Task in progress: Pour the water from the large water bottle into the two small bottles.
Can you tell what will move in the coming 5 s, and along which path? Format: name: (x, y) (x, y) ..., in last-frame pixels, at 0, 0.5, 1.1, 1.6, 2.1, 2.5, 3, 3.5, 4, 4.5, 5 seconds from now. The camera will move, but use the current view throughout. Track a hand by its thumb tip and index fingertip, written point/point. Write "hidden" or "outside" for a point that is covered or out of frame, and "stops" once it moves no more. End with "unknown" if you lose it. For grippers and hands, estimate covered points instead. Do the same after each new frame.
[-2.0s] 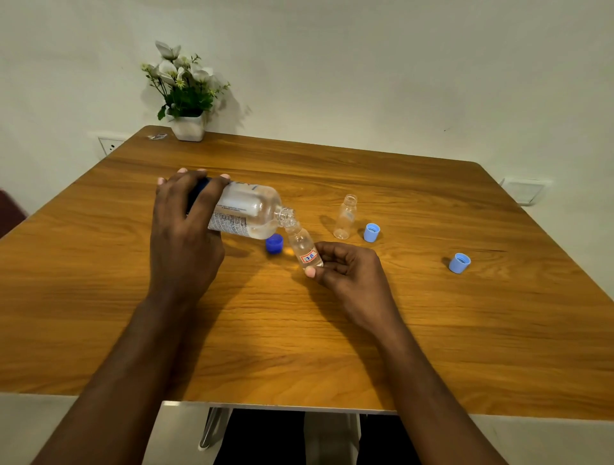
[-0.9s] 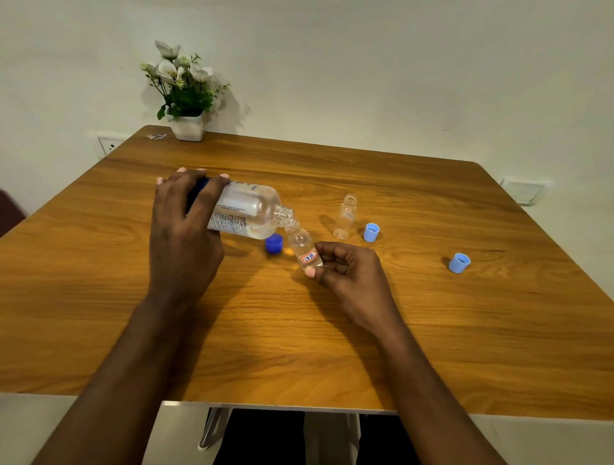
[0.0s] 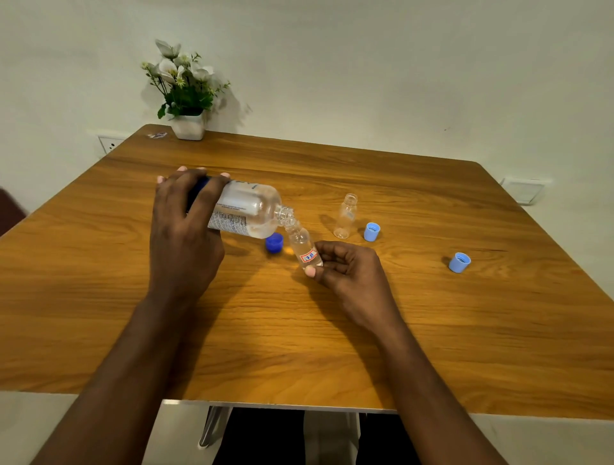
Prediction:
large clear water bottle with dark label: (236, 208) (236, 208) (243, 210) (254, 216) (244, 206) (226, 200) stops
small clear bottle with red and white sticker: (304, 246) (303, 247) (305, 241) (310, 239) (307, 246) (305, 247) (298, 231) stops
small plain clear bottle: (346, 216) (346, 216) (346, 216) (346, 216) (346, 216) (346, 216) (346, 216) (346, 216) (346, 216) (345, 217) (343, 232)
left hand: (201, 218)/(213, 172) (204, 219)/(214, 172) (225, 233)/(226, 179) (248, 242)/(237, 188) (258, 240)/(230, 191) (255, 234)/(217, 194) stops
right hand: (304, 270)/(303, 247) (304, 272)/(303, 246) (308, 268)/(311, 228) (305, 264)/(311, 236) (300, 266)/(309, 242) (298, 263)/(309, 244) (293, 247)/(307, 233) (290, 255)/(309, 229) (348, 235)/(364, 221) (332, 224)/(351, 213) (332, 241)/(344, 232)

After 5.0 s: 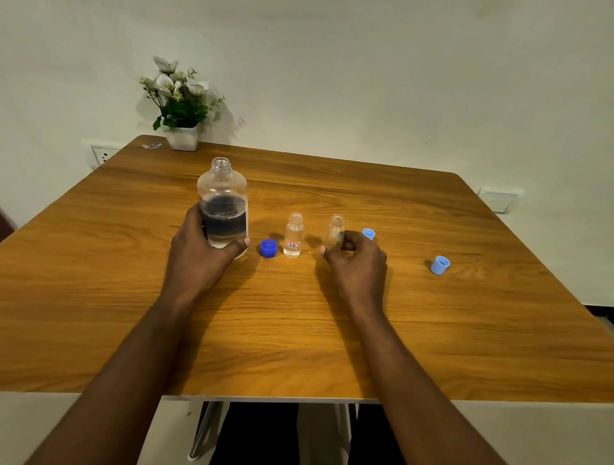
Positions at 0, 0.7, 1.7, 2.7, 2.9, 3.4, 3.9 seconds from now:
large clear water bottle with dark label: (224, 208) (223, 213) (225, 221) (224, 220) stops
small plain clear bottle: (334, 237) (281, 262) stops
left hand: (250, 240)/(215, 202) (248, 244)/(213, 205) (225, 244)/(209, 197) (211, 232)/(210, 191) (207, 230)/(208, 189) (201, 226)/(205, 187) (197, 222)/(204, 185)
right hand: (323, 246)/(334, 238) (274, 279)/(283, 255) (274, 270)/(281, 250) stops

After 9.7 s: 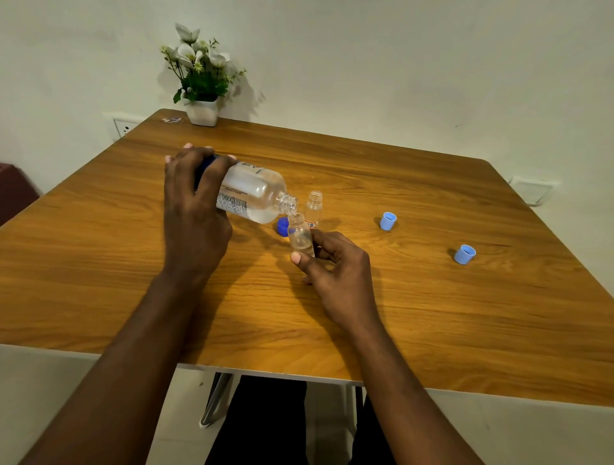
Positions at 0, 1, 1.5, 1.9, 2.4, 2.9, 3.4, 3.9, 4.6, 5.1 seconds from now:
large clear water bottle with dark label: (242, 190) (241, 190) (241, 191) (242, 190) (242, 191) (242, 191) (242, 191) (242, 190) (243, 191) (252, 197)
left hand: (214, 191)/(223, 154) (212, 192)/(223, 154) (212, 192)/(222, 155) (212, 191)/(222, 154) (213, 190)/(224, 155) (214, 191)/(223, 156) (214, 190)/(224, 155) (211, 191)/(224, 155) (214, 194)/(224, 157) (242, 219)/(238, 169)

